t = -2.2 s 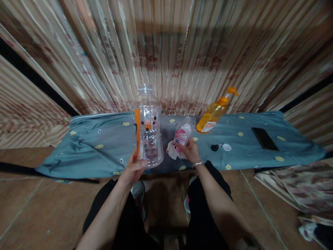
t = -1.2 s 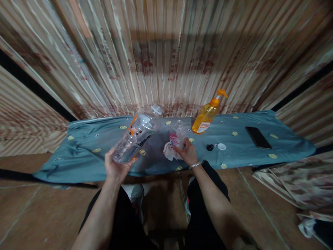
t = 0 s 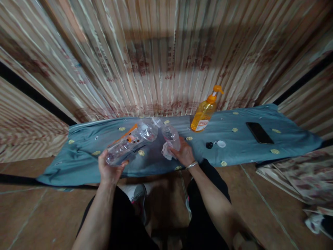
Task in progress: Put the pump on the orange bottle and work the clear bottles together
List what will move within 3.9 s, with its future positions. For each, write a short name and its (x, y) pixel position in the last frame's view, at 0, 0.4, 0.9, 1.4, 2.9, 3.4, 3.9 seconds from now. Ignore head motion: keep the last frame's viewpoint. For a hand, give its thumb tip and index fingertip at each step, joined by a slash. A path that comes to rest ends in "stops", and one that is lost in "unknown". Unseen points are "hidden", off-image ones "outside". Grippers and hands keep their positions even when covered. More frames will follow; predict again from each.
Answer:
left hand: (108, 149)/(117, 144) (109, 148)/(118, 144) (108, 150)/(117, 144) (107, 150)/(113, 141) (104, 154)/(104, 138) (113, 157)/(105, 139) (114, 155)/(111, 141)

